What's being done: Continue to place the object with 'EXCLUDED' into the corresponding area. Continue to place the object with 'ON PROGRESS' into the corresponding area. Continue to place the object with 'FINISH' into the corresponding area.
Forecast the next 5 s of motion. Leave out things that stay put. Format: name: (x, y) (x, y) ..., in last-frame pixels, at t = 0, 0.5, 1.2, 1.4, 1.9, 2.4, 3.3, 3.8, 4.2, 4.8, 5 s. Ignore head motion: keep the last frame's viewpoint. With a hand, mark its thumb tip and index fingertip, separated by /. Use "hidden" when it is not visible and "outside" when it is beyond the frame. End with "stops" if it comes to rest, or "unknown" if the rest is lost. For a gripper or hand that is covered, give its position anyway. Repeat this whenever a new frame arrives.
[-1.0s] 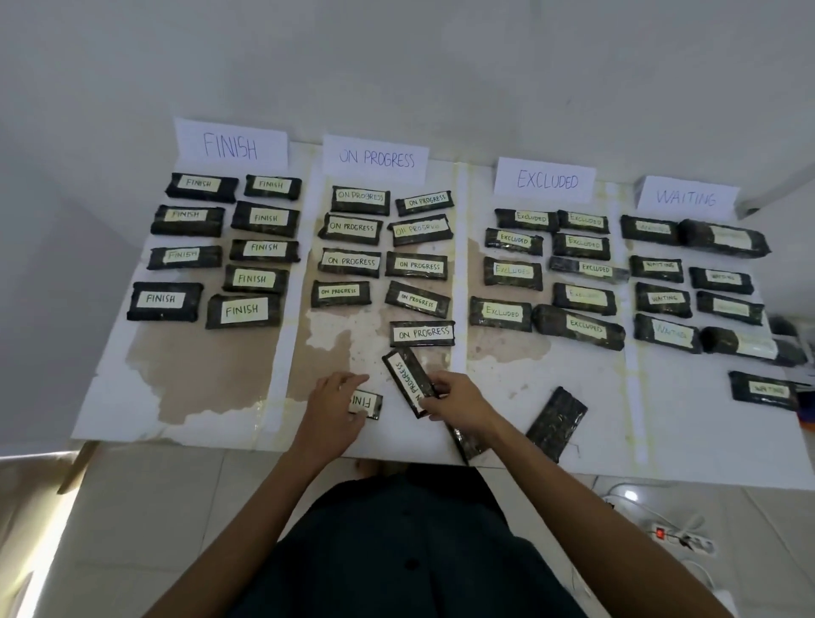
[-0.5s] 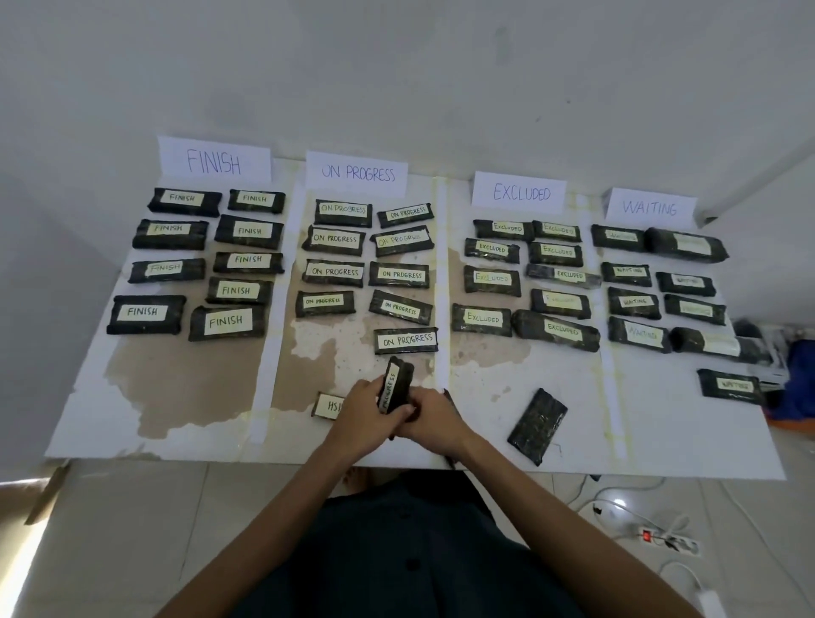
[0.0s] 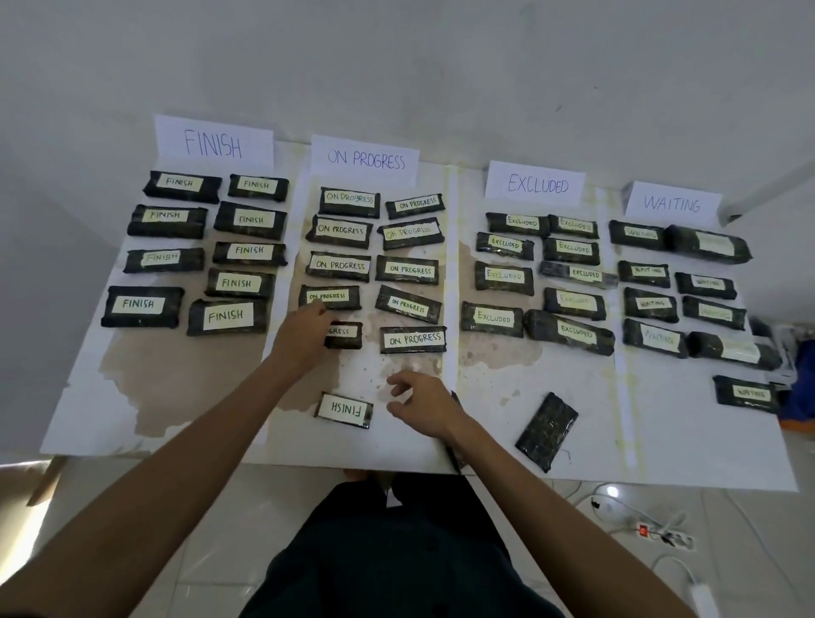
small black packet labeled FINISH: (344, 409) (332, 409) (262, 389) (217, 364) (228, 355) stops
black packet labeled EXCLUDED: (456, 440) (456, 440) (456, 440) (456, 440) (456, 440) (460, 413) (497, 387) (503, 359) stops
black packet labeled WAITING: (546, 431) (546, 431) (546, 431) (546, 431) (546, 431) (546, 431) (546, 431) (545, 431) (543, 429) (602, 399) (601, 400)
left hand: (322, 346)/(330, 322) (321, 379)/(322, 366) (262, 408)/(253, 376) (195, 379)/(212, 350) (216, 379)/(224, 346) (364, 426)/(372, 401) (489, 419)/(481, 370) (484, 369)/(499, 342) (509, 400)/(517, 371) (594, 421)/(592, 373) (611, 426)/(602, 377)
right hand: (389, 400)/(389, 378) (345, 417)/(344, 389) (273, 411)/(286, 395) (305, 402)/(310, 387) (403, 381)/(402, 370) (451, 427)/(455, 401) (495, 393)/(496, 388) (558, 441)/(560, 409) (542, 466)/(542, 410) (632, 399)/(622, 392) (627, 398)/(617, 390)

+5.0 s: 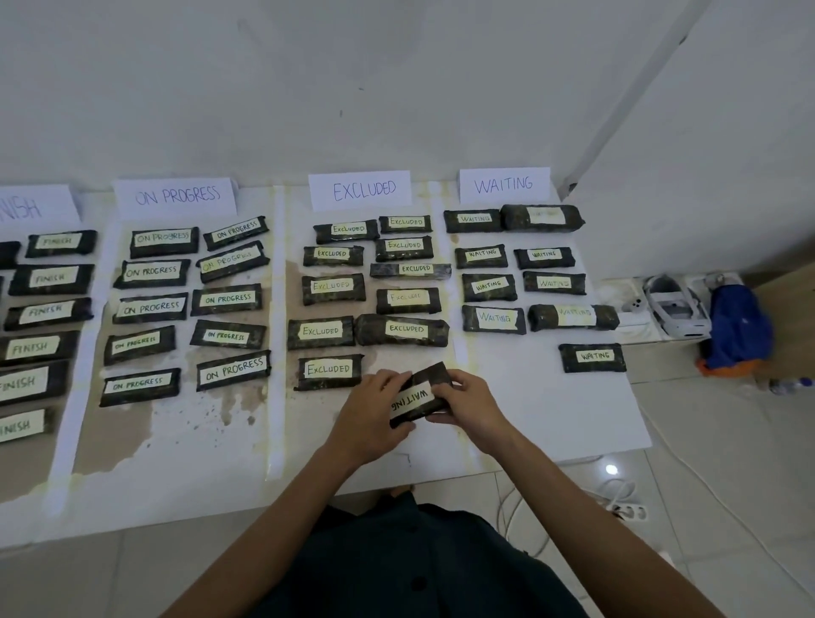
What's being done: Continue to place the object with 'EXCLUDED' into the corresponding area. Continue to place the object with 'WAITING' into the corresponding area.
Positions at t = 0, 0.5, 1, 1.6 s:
black packet labeled WAITING: (418, 395) (419, 379) (494, 360) (508, 356)
left hand: (416, 421)/(407, 371) (417, 396)/(410, 383) (455, 369)/(447, 338) (457, 370)/(462, 335)
right hand: (435, 389)/(429, 381) (414, 406)/(432, 368) (515, 377)/(506, 345) (500, 378)/(506, 340)

